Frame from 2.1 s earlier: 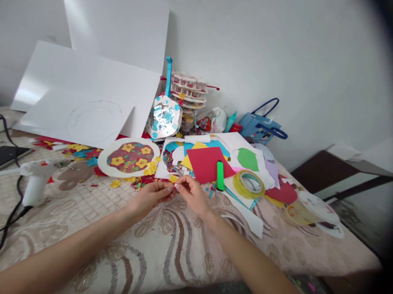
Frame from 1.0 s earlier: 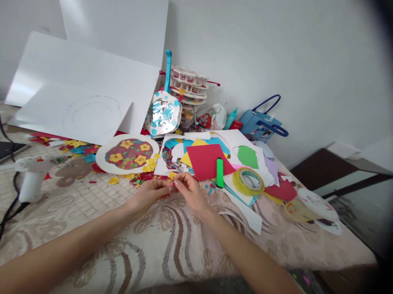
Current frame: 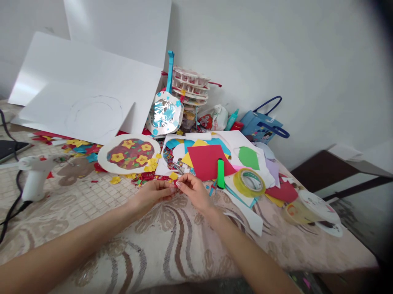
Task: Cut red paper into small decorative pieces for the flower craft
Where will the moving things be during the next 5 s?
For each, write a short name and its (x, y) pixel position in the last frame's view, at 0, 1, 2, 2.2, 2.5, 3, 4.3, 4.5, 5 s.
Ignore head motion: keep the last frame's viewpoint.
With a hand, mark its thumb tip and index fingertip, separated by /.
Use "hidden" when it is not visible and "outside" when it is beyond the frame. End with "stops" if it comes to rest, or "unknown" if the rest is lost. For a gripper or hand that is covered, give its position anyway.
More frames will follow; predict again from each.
right hand: (178, 183)/(179, 184) (177, 184)/(177, 183) (176, 184)/(176, 186) (174, 187)/(176, 189) (178, 181)/(177, 187) (178, 181)/(177, 189) (177, 184)/(179, 189) (186, 179)/(187, 183) (193, 183)/(191, 177)

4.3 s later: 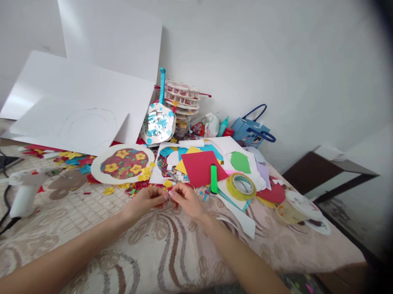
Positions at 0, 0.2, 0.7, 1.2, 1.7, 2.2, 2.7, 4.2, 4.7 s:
gold-handled scissors: (177, 180) (177, 180) (180, 183) (181, 185) (182, 185) (176, 200) (174, 202) stops
small red paper piece: (168, 194) (168, 196) (168, 197) (169, 196) (167, 191) (166, 186) (165, 188) (165, 190) (163, 190)
left hand: (171, 198)/(168, 200) (170, 196)/(166, 199) (170, 196)/(166, 197) (172, 198)/(168, 199) (167, 190)/(166, 194) (166, 189)/(165, 191) (166, 189)/(166, 192) stops
right hand: (171, 191)/(173, 197) (179, 186)/(181, 190) (187, 190)/(185, 184) (170, 195)/(173, 196) (179, 191)/(177, 197) (173, 210)/(181, 213) (172, 210)/(180, 215) (171, 210)/(177, 219) (174, 212)/(179, 219)

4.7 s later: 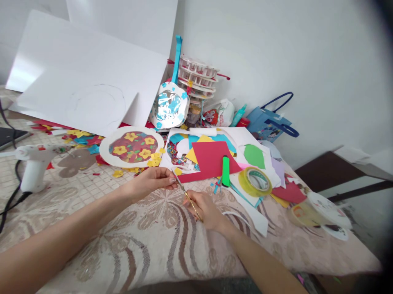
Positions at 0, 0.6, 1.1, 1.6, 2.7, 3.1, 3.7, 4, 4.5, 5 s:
gold-handled scissors: (186, 194) (187, 194) (187, 194) (187, 195) (190, 195) (190, 196) (190, 195) (191, 195) (190, 194) (194, 184)
right hand: (185, 201)/(191, 210) (184, 204)/(193, 209) (186, 204)/(190, 210) (186, 204)/(194, 209) (186, 205)/(197, 210) (187, 204)/(194, 210) (187, 206)/(192, 210) (188, 204)/(194, 210) (189, 202)/(193, 208) (191, 191)/(191, 198)

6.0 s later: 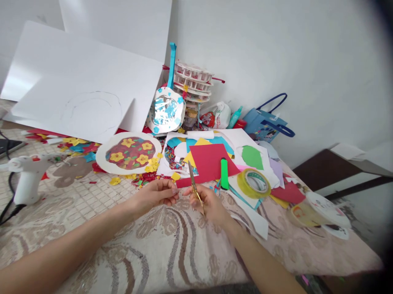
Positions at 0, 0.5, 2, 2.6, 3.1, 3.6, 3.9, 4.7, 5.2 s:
gold-handled scissors: (195, 188) (194, 199) (191, 199) (193, 195) (192, 198) stops
small red paper piece: (177, 191) (173, 182) (171, 183) (169, 178) (172, 181) stops
left hand: (180, 191)/(176, 193) (172, 182)/(171, 182) (174, 183)/(170, 185) (170, 176)/(167, 179) stops
right hand: (188, 201)/(185, 197) (194, 210)/(203, 213) (191, 205)/(199, 208) (192, 204)/(198, 206) (189, 205)/(195, 214) stops

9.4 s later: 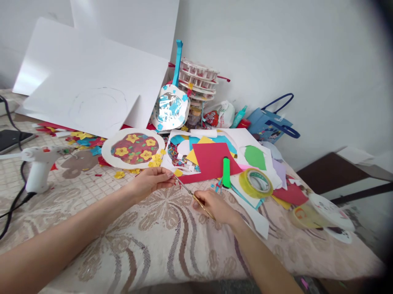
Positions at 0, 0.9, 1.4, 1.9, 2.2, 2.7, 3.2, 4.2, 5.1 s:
gold-handled scissors: (194, 196) (195, 198) (194, 195) (206, 177) (206, 174) (210, 177) stops
left hand: (174, 175)/(172, 177) (175, 180)/(173, 180) (174, 177)/(171, 178) (175, 176)/(171, 178) (177, 179)/(173, 179) stops
right hand: (192, 206)/(200, 210) (193, 205)/(205, 211) (194, 200)/(201, 206) (206, 183)/(210, 185) (211, 179)/(212, 180) (177, 174)/(177, 177) (181, 178)/(182, 182) (181, 181)/(182, 180) (179, 180)/(181, 184)

